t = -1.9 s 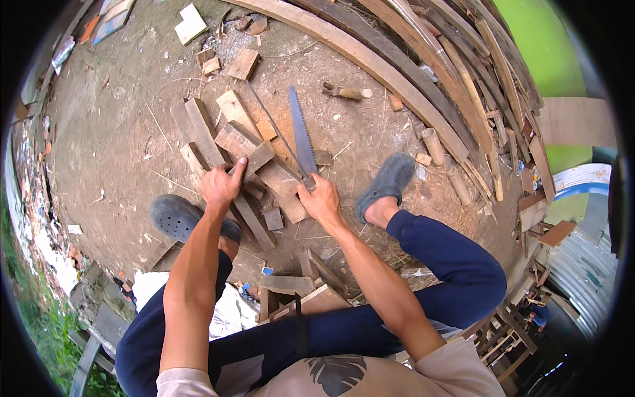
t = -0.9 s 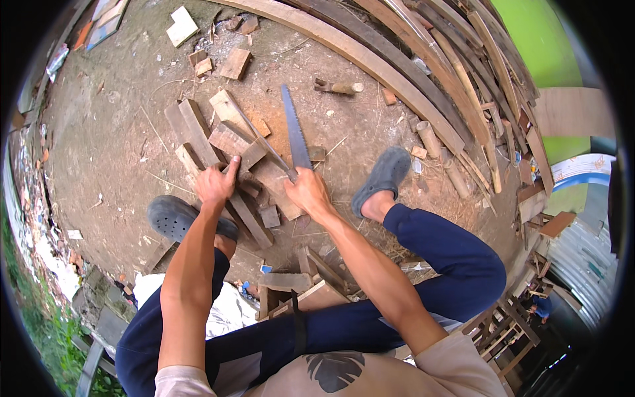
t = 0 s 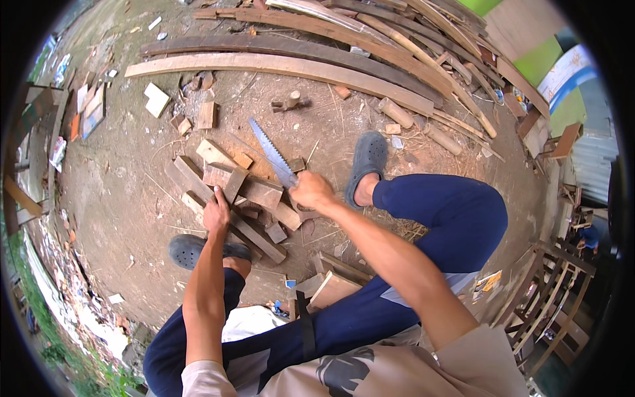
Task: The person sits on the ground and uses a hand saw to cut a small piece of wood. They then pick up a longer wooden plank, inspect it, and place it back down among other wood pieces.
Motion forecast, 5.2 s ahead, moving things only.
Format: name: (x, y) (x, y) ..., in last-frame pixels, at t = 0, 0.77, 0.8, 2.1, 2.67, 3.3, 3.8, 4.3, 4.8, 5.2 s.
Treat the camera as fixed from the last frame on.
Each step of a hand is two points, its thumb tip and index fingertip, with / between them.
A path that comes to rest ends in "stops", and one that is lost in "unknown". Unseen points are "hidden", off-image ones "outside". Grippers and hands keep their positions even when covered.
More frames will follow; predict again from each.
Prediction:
machete with wooden handle: (270, 171) (318, 161) (317, 162) (347, 153) (351, 140) (352, 144) (345, 144) (349, 135) (346, 130) (350, 136)
long dark wooden beam: (231, 189) (220, 208) (220, 208) (214, 226) (224, 214) (230, 227) (221, 218) (215, 220) (236, 226) (238, 227)
left hand: (219, 185)/(219, 195) (284, 198)/(274, 194) (282, 195)/(273, 189) (202, 236)/(220, 235) (207, 223)/(214, 220) (215, 242)/(220, 233) (191, 240)/(217, 233) (187, 232)/(212, 225) (213, 228)/(228, 225) (224, 223)/(237, 230)
right hand: (295, 190)/(300, 189) (348, 182)/(360, 174) (347, 183)/(360, 175) (380, 165)/(378, 156) (386, 150)/(385, 145) (389, 154)/(391, 150) (380, 179)/(382, 159) (385, 151)/(384, 142) (369, 147)/(371, 138) (377, 147)/(381, 135)

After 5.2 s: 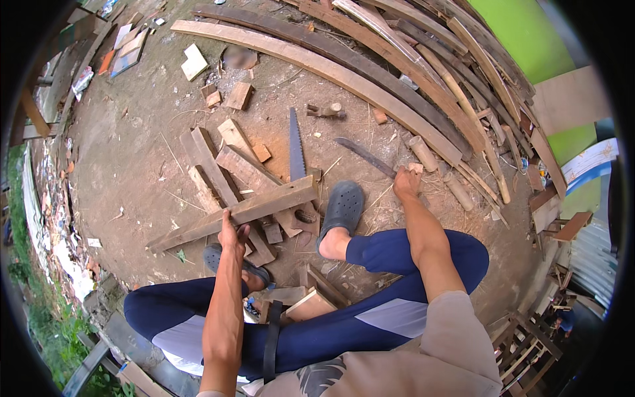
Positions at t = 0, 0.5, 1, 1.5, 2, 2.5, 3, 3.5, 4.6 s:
machete with wooden handle: (372, 160) (342, 144) (254, 210) (241, 236) (242, 237) (256, 197) (290, 190) (337, 180) (375, 209)
long dark wooden beam: (236, 214) (224, 217) (194, 252) (194, 252) (194, 252) (194, 252) (194, 252) (194, 252) (226, 212)
left hand: (224, 208)/(234, 218) (306, 188)/(312, 195) (245, 217)/(277, 196) (204, 257)/(238, 237) (208, 260)/(229, 229) (224, 212)/(245, 175) (269, 183)/(278, 180) (219, 174)/(232, 175) (232, 187)/(243, 189)
right hand: (394, 179)/(402, 169) (388, 180)/(396, 161) (339, 241)/(344, 222) (324, 256)/(328, 238) (328, 255)/(330, 238) (320, 253)/(325, 236) (337, 224)/(333, 235) (353, 201)/(353, 211) (397, 164)/(402, 158)

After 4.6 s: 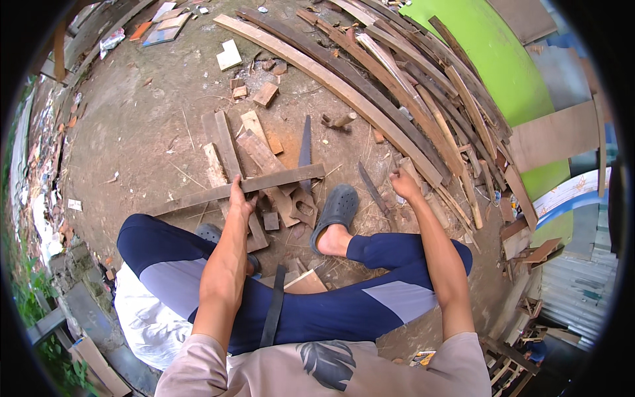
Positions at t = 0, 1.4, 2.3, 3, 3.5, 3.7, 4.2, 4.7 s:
long dark wooden beam: (236, 188) (209, 231) (162, 210) (387, 82) (436, 118) (437, 115) (473, 150) (477, 130)
short wooden block with reddish cut end: (264, 160) (264, 160) (264, 160) (264, 160) (264, 160) (264, 160) (267, 162) (294, 153)
left hand: (239, 173)/(247, 178) (181, 207)/(208, 193) (146, 205)/(182, 183) (361, 94)/(348, 98) (282, 138)/(282, 144) (264, 166)/(257, 179) (281, 157)/(250, 162) (298, 153)/(277, 135)
right hand: (390, 174)/(393, 172) (294, 229)/(315, 208) (298, 223)/(299, 186) (337, 141)/(365, 96) (384, 137)/(401, 124) (386, 141)/(401, 126) (392, 179)/(405, 153) (399, 155)/(410, 132)

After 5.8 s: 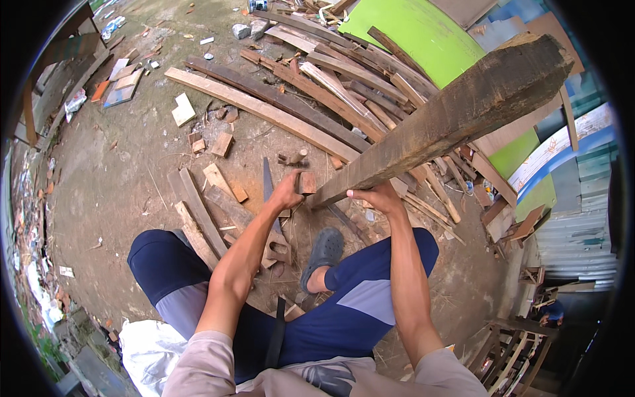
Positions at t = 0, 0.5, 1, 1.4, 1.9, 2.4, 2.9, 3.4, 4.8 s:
long dark wooden beam: (417, 139) (411, 134) (409, 125) (398, 118) (404, 127) (422, 134) (426, 137) (428, 136) (411, 121)
short wooden block with reddish cut end: (307, 186) (303, 185) (301, 185) (296, 186) (287, 187) (306, 192) (313, 192) (315, 189) (305, 186)
left hand: (304, 196)/(302, 170) (306, 200)/(301, 171) (307, 199)/(298, 170) (303, 197)/(290, 170) (302, 194)/(281, 170) (317, 200)/(300, 173) (323, 201)/(308, 174) (323, 199)/(309, 172) (320, 197)/(302, 169)
right hand: (345, 196)/(352, 167) (342, 187)/(348, 162) (339, 188)/(346, 162) (334, 185)/(340, 164) (340, 175)/(347, 154) (350, 175)/(360, 152) (353, 175)/(355, 165) (353, 176)/(361, 153) (343, 168)/(349, 153)

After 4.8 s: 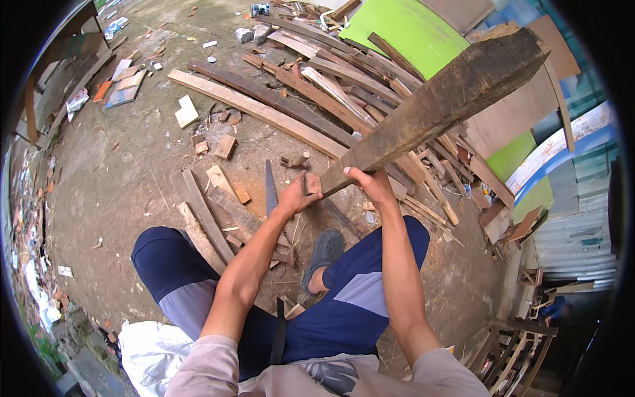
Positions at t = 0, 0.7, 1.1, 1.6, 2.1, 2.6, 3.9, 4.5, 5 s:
long dark wooden beam: (412, 124) (414, 139) (413, 140) (413, 141) (416, 139) (417, 140) (412, 122) (402, 125) (387, 123)
left hand: (322, 198)/(305, 171) (330, 203)/(324, 176) (329, 198)/(323, 175) (330, 199)/(325, 175) (331, 199)/(325, 175) (331, 198)/(324, 175) (317, 181)/(308, 170) (309, 180)/(306, 176) (307, 180)/(305, 179)
right hand: (347, 169)/(352, 155) (353, 172)/(372, 163) (360, 168)/(376, 158) (368, 165)/(381, 155) (378, 161)/(390, 152) (378, 161)/(395, 155) (359, 159)/(370, 154) (357, 161)/(368, 156) (351, 158)/(364, 156)

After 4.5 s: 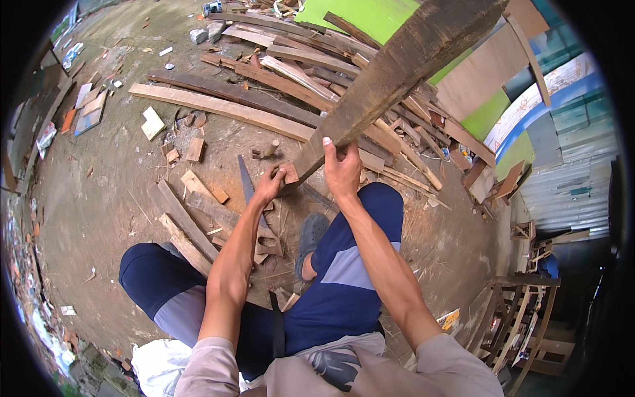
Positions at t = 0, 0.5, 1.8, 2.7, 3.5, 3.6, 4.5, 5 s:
long dark wooden beam: (367, 97) (351, 97) (365, 92) (369, 97) (355, 104) (356, 103) (361, 119) (371, 124)
short grey-brown plank: (213, 211) (213, 211) (213, 211) (213, 211) (213, 211) (213, 211) (189, 204) (195, 208)
pale yellow wooden plank: (195, 186) (195, 186) (195, 186) (195, 186) (195, 186) (195, 186) (195, 186) (223, 217)
left hand: (283, 168)/(280, 165) (280, 169)/(279, 168) (288, 176)/(275, 167) (276, 181)/(271, 177) (203, 222)/(214, 228) (210, 219)/(219, 226) (209, 217)/(186, 205) (230, 213)/(205, 201)

